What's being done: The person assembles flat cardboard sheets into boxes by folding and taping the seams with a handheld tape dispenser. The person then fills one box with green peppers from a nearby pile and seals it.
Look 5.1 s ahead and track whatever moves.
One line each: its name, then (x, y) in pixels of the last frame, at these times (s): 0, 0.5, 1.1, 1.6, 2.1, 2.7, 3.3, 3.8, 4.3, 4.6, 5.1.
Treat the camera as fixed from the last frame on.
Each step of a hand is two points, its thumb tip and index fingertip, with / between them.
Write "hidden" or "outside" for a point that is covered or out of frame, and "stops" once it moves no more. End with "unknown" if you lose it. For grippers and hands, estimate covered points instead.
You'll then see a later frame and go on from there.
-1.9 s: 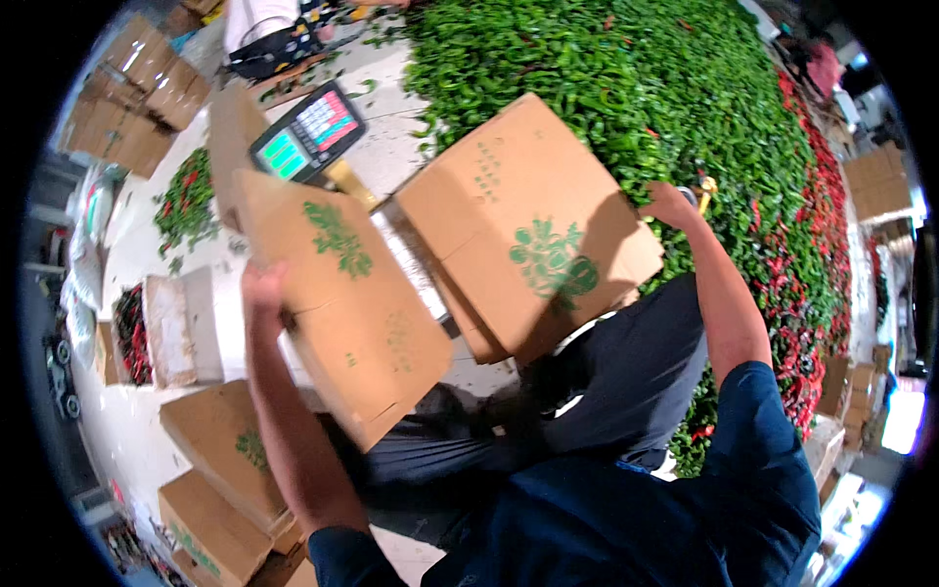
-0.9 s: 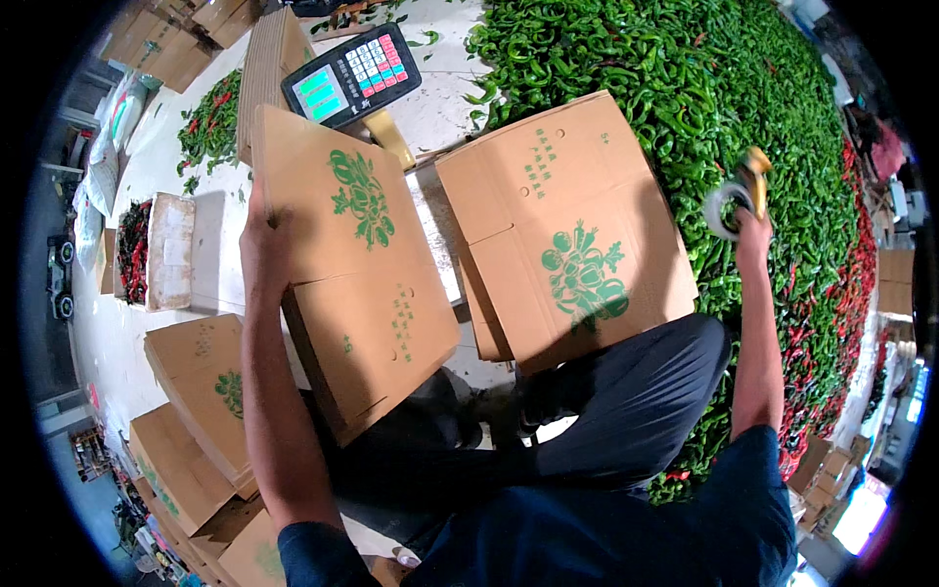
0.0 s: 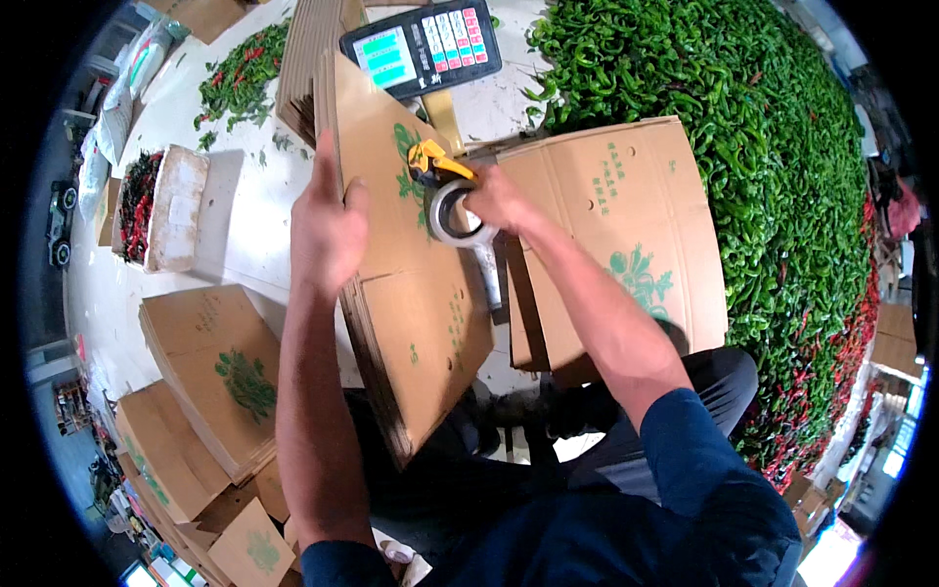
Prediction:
yellow tape dispenser: (448, 191) (488, 339) (485, 330) (501, 480) (696, 323) (451, 195) (501, 335) (517, 351) (518, 435) (638, 453) (591, 276)
stack of flattened cardboard boxes: (406, 264) (401, 265) (409, 256) (423, 254) (422, 262) (423, 266) (409, 263) (401, 262) (406, 256) (416, 262) (401, 270)
left hand: (354, 179)/(325, 127) (349, 174)/(324, 125) (355, 150)/(350, 117) (416, 138)/(374, 102) (390, 152)/(367, 105) (376, 177)/(357, 125) (356, 166)/(339, 117) (355, 157)/(353, 113) (375, 143)/(358, 109) (406, 142)/(367, 107) (358, 183)/(333, 122)
right hand: (472, 199)/(459, 167) (524, 339)/(486, 304) (489, 303)/(474, 299) (535, 451)/(440, 376) (701, 334)/(706, 279) (471, 208)/(461, 188) (525, 330)/(486, 313) (536, 328)/(502, 325) (557, 411)/(464, 346) (645, 442)/(594, 383) (578, 299)/(582, 276)

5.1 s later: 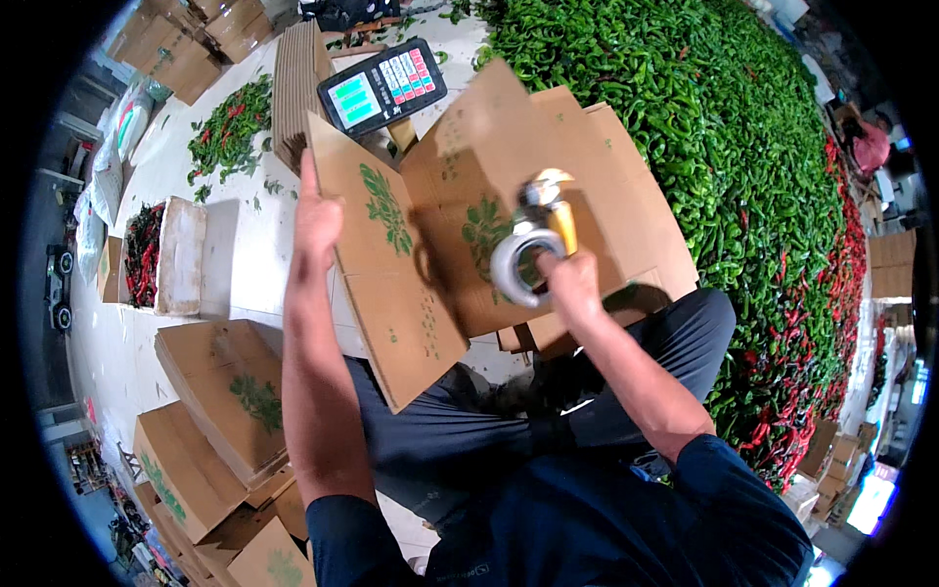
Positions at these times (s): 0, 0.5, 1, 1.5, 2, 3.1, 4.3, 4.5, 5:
yellow tape dispenser: (534, 238) (425, 216) (391, 230) (459, 356) (443, 317) (501, 381) stops
stack of flattened cardboard boxes: (381, 267) (360, 283) (363, 284) (362, 284) (373, 276) (393, 268) (406, 254) stops
pile of flattened cardboard boxes: (624, 220) (624, 220) (624, 220) (624, 220) (624, 220) (624, 220) (556, 228) (553, 228) (563, 214)
left hand: (338, 200)/(313, 157) (312, 221)/(306, 196) (316, 219)/(307, 193) (320, 209)/(314, 187) (340, 198)/(337, 171) (361, 177)/(358, 158) (385, 170)/(394, 163) (377, 170)/(397, 171) (382, 164)/(397, 168)
right hand: (532, 264)/(533, 246) (443, 223)/(438, 195) (413, 237)/(397, 212) (489, 354)/(447, 337) (439, 299)/(430, 302) (493, 355)/(493, 357) (651, 190)/(660, 197) (657, 209)/(671, 232) (642, 220)/(641, 211)

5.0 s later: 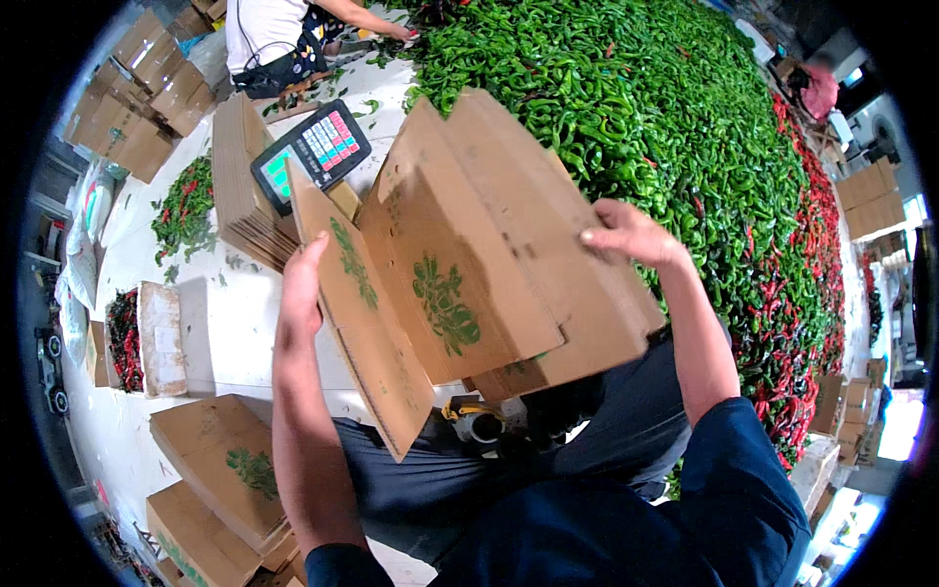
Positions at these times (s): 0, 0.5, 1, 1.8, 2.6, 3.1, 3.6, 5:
stack of flattened cardboard boxes: (359, 311) (376, 335) (379, 329) (361, 319) (368, 305) (381, 296) (354, 310) (383, 316)
pile of flattened cardboard boxes: (506, 249) (514, 264) (515, 267) hidden hidden hidden hidden hidden
left hand: (322, 234)/(339, 233) (330, 280)/(278, 250) (332, 272)/(286, 249) (370, 283)/(285, 249) (370, 265)/(289, 243) (372, 269)/(292, 246) (367, 272)/(288, 253) (380, 249)/(293, 223)
right hand: (583, 242)/(585, 230) (458, 326)/(461, 296) (577, 250)/(598, 252) (407, 363)/(404, 308) (334, 137)/(333, 134) (343, 137)/(335, 146) (283, 101)/(277, 103) (494, 380)/(505, 366)

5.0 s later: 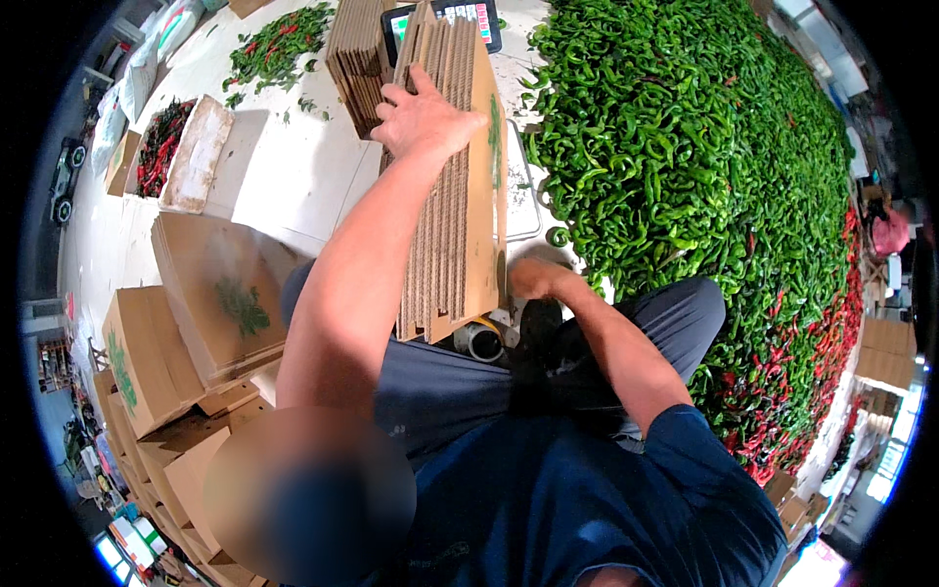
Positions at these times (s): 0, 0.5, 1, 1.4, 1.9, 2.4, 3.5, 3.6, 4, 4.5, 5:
stack of flattened cardboard boxes: (452, 183) (446, 199) (470, 194) (456, 181) (455, 170) (463, 170) (463, 172) (460, 171) (459, 168) (460, 154) (473, 141)
left hand: (479, 122)/(407, 70) (488, 118)/(406, 68) (518, 106)/(443, 63) (506, 109)/(438, 64) (504, 109)/(447, 63) (504, 103)/(461, 52) (509, 101)/(465, 56) (506, 103)/(462, 57) (499, 102)/(447, 57) (491, 104)/(416, 59) (494, 104)/(427, 56)
right hand: (514, 299)/(527, 292) (453, 338)/(497, 267) (465, 329)/(513, 275) (469, 305)/(509, 250) (457, 285)/(508, 229) (479, 297)/(514, 268) (455, 338)/(467, 336) (487, 337)/(491, 333) (498, 342)/(499, 342) (481, 327)/(487, 323) (491, 292)/(497, 290)

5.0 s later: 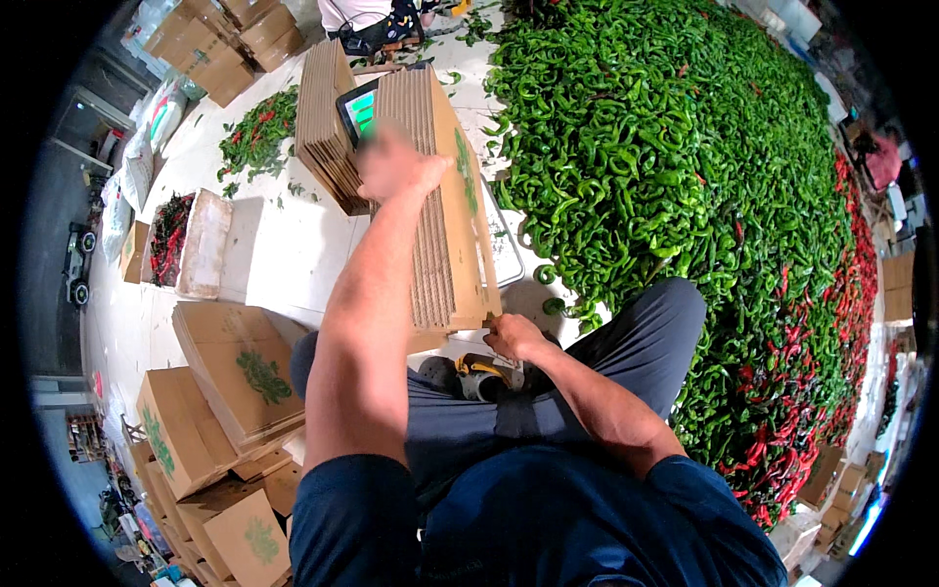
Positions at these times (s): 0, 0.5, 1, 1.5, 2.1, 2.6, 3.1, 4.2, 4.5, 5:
stack of flattened cardboard boxes: (436, 203) (428, 196) (433, 208) (432, 202) (431, 200) (431, 200) (420, 214) (420, 211) (426, 210) (425, 220)
small cardboard scraps: hidden hidden hidden (534, 217) (532, 222) (542, 224) (551, 227) (538, 193) (532, 199) (602, 187)
left hand: (447, 165)/(381, 132) (376, 225)/(413, 144) (352, 230)/(401, 166) (366, 224)/(410, 164) (368, 226)/(414, 163) (369, 225)/(406, 165) (367, 233)/(401, 170) (373, 244)/(407, 179) (379, 241)/(408, 178) (379, 237)/(403, 178)
right hand: (486, 337)/(494, 334) (578, 228)/(581, 219) (525, 243)/(520, 190) (526, 226)/(517, 190) (523, 226)/(523, 212) (512, 228)/(523, 219) (552, 199)/(544, 199) (531, 207)/(526, 213) (518, 207)/(523, 216) (582, 199)/(579, 200)

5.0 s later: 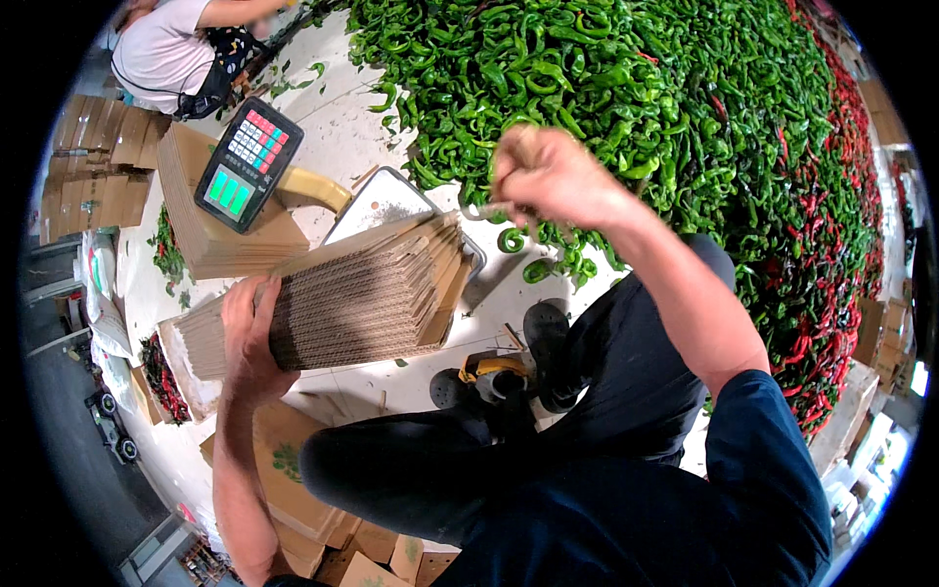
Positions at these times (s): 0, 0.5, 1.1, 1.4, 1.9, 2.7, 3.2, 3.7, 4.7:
stack of flattened cardboard boxes: (330, 304) (320, 310) (320, 313) (324, 306) (318, 295) (315, 281) (287, 294) (283, 309) (262, 430)
small cardboard scraps: (521, 151) (436, 255) (424, 276) (498, 220) (453, 311) (499, 328) hidden hidden hidden
left hand: (300, 348)/(277, 282) (301, 348)/(276, 282) (301, 349)/(277, 282) (296, 346)/(274, 279) (282, 340)/(274, 262) (277, 325)/(268, 244) (294, 325)/(284, 234) (296, 337)/(301, 256) (220, 440)/(192, 430)
right hand: (500, 184)/(496, 184) (427, 266)/(414, 240) (430, 275)/(429, 255) (475, 251)/(472, 241) (476, 342)/(477, 329) (504, 347)/(512, 349) (426, 409)/(407, 390) (519, 348)/(506, 321) (508, 350)/(484, 324)

